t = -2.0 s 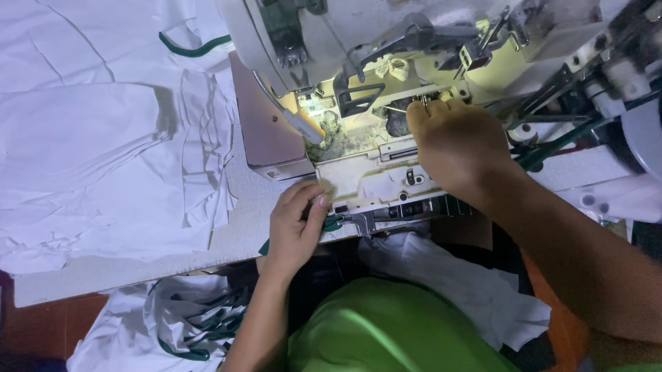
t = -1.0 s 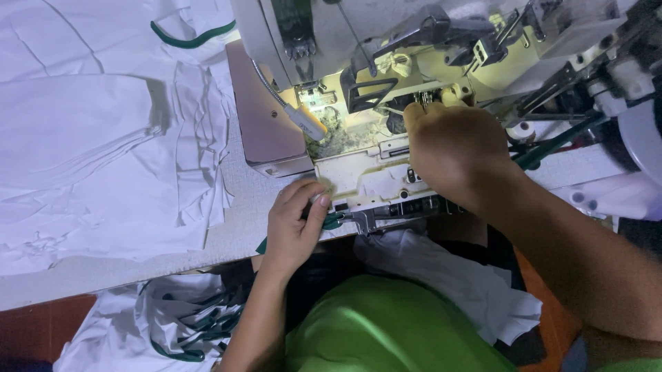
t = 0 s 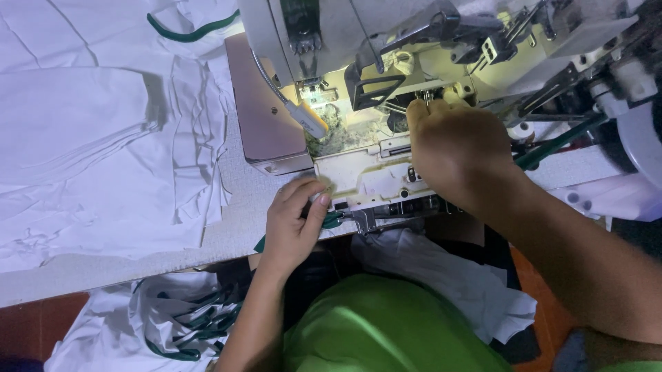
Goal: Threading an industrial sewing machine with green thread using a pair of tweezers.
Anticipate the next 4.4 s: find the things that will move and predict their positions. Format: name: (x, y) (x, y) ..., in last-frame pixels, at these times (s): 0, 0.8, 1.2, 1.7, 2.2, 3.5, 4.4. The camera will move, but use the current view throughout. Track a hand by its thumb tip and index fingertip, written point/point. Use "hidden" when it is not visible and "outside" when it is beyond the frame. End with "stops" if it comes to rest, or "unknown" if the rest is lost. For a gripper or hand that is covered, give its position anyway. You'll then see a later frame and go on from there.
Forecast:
metal tweezers: (398, 110) (395, 110) (385, 131) (370, 164) (392, 176) (352, 160) (366, 176)
thin sewing thread: hidden hidden hidden (356, 146) (349, 158) hidden hidden
left hand: (327, 195)/(328, 185) (327, 196)/(328, 187) (325, 198)/(327, 189) (344, 177)/(342, 156) (334, 177)/(343, 176) (330, 183)/(326, 170) (339, 182)/(341, 183)
right hand: (425, 141)/(432, 132) (423, 142)/(427, 129) (413, 143)/(419, 133) (400, 174)/(398, 163) (428, 185)/(424, 183) (379, 166)/(390, 173) (393, 184)/(396, 179)

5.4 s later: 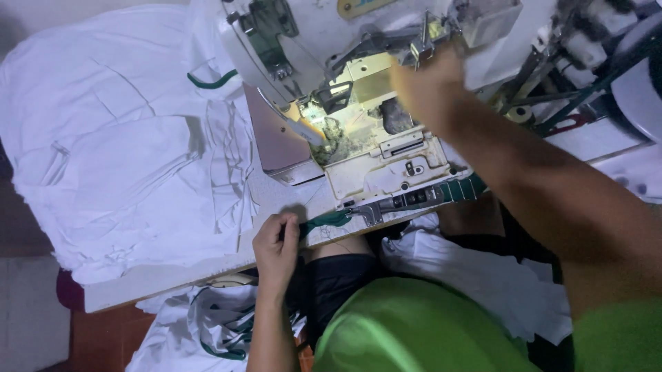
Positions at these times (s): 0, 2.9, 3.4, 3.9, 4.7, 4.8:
metal tweezers: hidden (583, 146) (583, 146) (583, 146) (584, 177) (585, 180)
left hand: (293, 220)/(299, 224) (327, 191)/(332, 196) (329, 192)/(335, 195) (360, 162)/(361, 171) (357, 166)/(362, 180) (357, 166)/(362, 178)

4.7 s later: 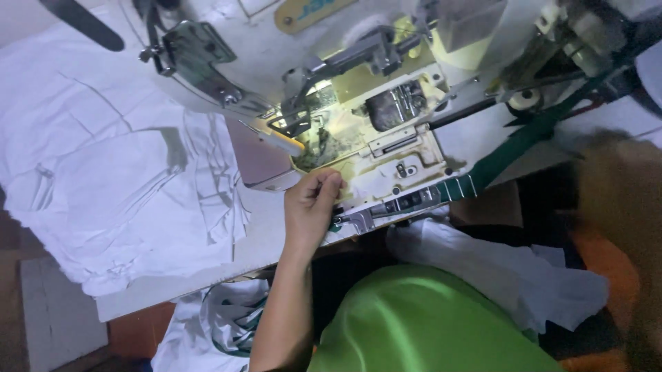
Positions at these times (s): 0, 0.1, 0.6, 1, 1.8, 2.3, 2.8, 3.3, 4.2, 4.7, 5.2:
metal tweezers: (596, 166) (596, 170) (381, 215) (368, 214) (370, 194) (356, 163) (353, 159) (351, 159) (352, 160) (352, 161) (356, 164)
thin sewing thread: hidden hidden (334, 171) (328, 172) (336, 145) (337, 113) (334, 111) (330, 112) (330, 114) stops
left hand: (336, 175)/(342, 189) (335, 175)/(342, 188) (326, 172)/(334, 179) (324, 176)/(327, 177) (321, 186)/(307, 170) (294, 220)/(291, 206) (295, 215)/(292, 202) (296, 215)/(293, 205) (297, 216)/(294, 205) (287, 218)/(287, 208) (270, 159)/(269, 151)
right hand: (585, 174)/(599, 177) (584, 191)/(588, 187) (373, 209)/(357, 207) (359, 204)/(343, 201) (358, 177)/(347, 177) (345, 141)/(338, 145) (341, 138)/(333, 142) (338, 140)/(330, 143) (338, 142)/(331, 143) (339, 140)/(332, 143) (346, 144)/(338, 153)

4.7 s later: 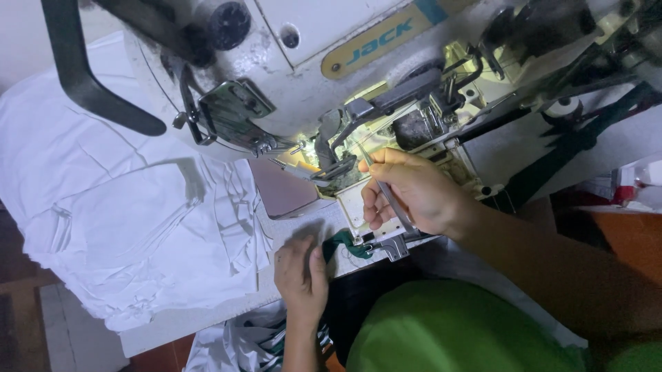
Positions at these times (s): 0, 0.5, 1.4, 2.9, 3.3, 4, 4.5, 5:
small gooseneck LED lamp: (301, 170) (301, 170) (304, 189) stops
left hand: (317, 251)/(315, 240) (300, 198)/(297, 187) (283, 181)/(288, 170) (303, 184)/(306, 193) (305, 186)/(308, 191) (341, 179)/(288, 151) (336, 177)/(296, 159) (333, 182)/(292, 167)
right hand: (369, 168)/(359, 170) (376, 172)/(369, 182) (364, 175)/(356, 181) (382, 183)/(358, 171) (376, 182)/(357, 173) (374, 174)/(369, 187) (368, 182)/(358, 192) (367, 184)/(368, 197)

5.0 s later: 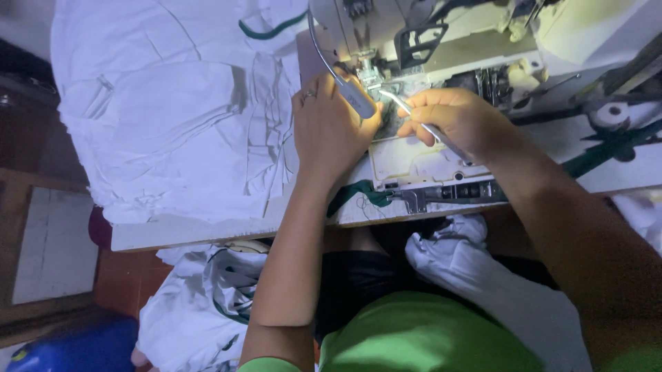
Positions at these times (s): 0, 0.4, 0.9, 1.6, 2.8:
metal tweezers: (426, 126) (425, 127) (425, 125) (427, 122) (449, 74)
left hand: (381, 109)/(347, 85) (376, 120)/(346, 114) (380, 105)/(351, 118) (381, 103)/(355, 114) (386, 97)/(355, 122)
right hand: (416, 115)/(412, 129) (413, 115)/(408, 130) (414, 113)/(408, 127) (415, 110)/(407, 122) (460, 91)/(456, 85)

